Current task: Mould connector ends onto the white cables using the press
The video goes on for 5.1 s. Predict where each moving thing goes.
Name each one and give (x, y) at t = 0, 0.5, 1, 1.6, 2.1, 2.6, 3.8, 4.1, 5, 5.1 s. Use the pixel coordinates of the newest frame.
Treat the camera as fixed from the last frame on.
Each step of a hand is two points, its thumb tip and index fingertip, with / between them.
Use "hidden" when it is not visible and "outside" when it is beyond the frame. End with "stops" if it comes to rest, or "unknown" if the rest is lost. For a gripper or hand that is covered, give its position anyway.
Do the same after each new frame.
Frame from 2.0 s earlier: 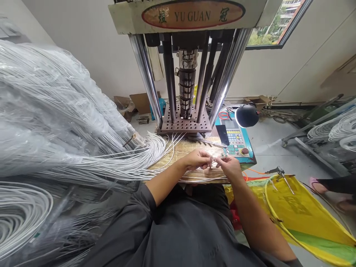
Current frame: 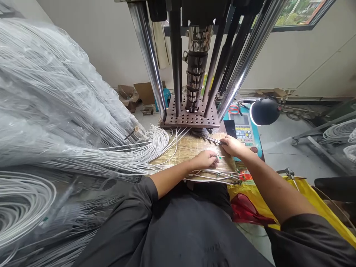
metal jig bar with connector pegs: (211, 139) (204, 141) (206, 142) (205, 142) (205, 141) (205, 142) (206, 142) (206, 143) (203, 141) (203, 141)
bunch of white cables with green connector ends: (205, 168) (194, 163) (196, 164) (195, 163) (195, 163) (194, 162) (189, 161) stops
left hand: (216, 159)/(217, 162) (207, 152)/(208, 155) (208, 153)/(210, 156) (208, 153)/(209, 156) (208, 152)/(209, 156) (207, 150)/(206, 154) (200, 149)/(201, 153) stops
right hand: (224, 145)/(219, 142) (214, 150)/(209, 144) (212, 155)/(210, 144) (211, 154)/(209, 143) (211, 154)/(209, 143) (211, 153)/(209, 144) (212, 153)/(210, 144) (209, 150)/(209, 145) (206, 149)/(210, 146) (205, 148)/(210, 147)

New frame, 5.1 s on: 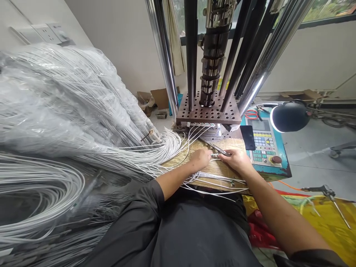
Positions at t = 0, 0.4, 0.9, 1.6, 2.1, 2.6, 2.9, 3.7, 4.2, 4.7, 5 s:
left hand: (210, 156)/(211, 158) (210, 152)/(208, 156) (209, 149)/(207, 153) (213, 152)/(210, 157) (214, 153)/(210, 157) (214, 151)/(211, 154) (210, 143)/(209, 147) (208, 148)/(207, 153) (207, 147)/(205, 153) (211, 150)/(209, 152) (212, 152)/(211, 154)

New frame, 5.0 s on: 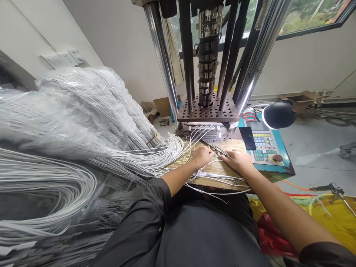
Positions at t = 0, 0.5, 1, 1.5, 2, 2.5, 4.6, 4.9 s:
bunch of white cables with green connector ends: (202, 168) (203, 168) (203, 167) (203, 167) (204, 168) (202, 164) (203, 160) (203, 160)
left hand: (213, 153)/(213, 155) (212, 153)/(213, 155) (212, 153)/(212, 155) (214, 155)/(212, 156) (215, 154)/(213, 156) (206, 145)/(206, 146) (201, 135)/(201, 137) (204, 126)/(203, 132)

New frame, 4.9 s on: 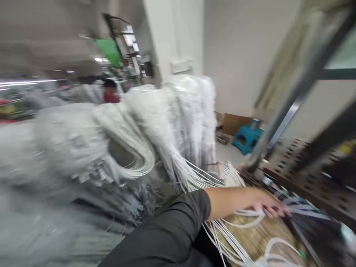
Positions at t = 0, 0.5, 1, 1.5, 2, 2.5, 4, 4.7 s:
metal jig bar with connector pegs: (303, 241) (303, 241) (303, 241) outside outside outside outside outside
metal jig bar with connector pegs: hidden hidden (338, 260) outside stops
bunch of white cables with green connector ends: (273, 251) (273, 251) (273, 251) (265, 257) (269, 259) (267, 258) (264, 259) (263, 258)

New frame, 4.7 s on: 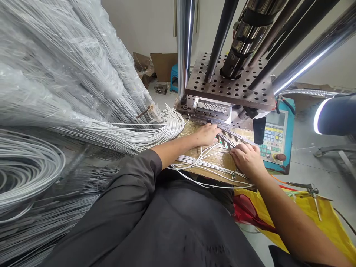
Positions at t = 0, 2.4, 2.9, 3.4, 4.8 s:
metal jig bar with connector pegs: (227, 140) hidden (217, 110) (213, 108) (216, 109)
bunch of white cables with green connector ends: (205, 154) (198, 131) (197, 135) stops
left hand: (216, 139)/(219, 134) (210, 103)/(207, 101) (212, 114)/(212, 115) (204, 113)/(205, 116) (210, 109)/(208, 111)

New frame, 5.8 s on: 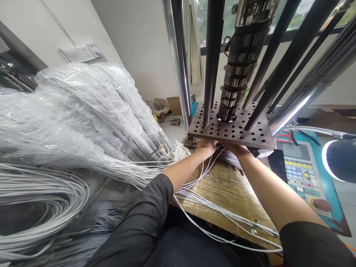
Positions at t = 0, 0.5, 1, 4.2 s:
left hand: (214, 143)/(214, 144) (213, 141)/(211, 142) (212, 148)/(212, 149) (218, 152)/(219, 153)

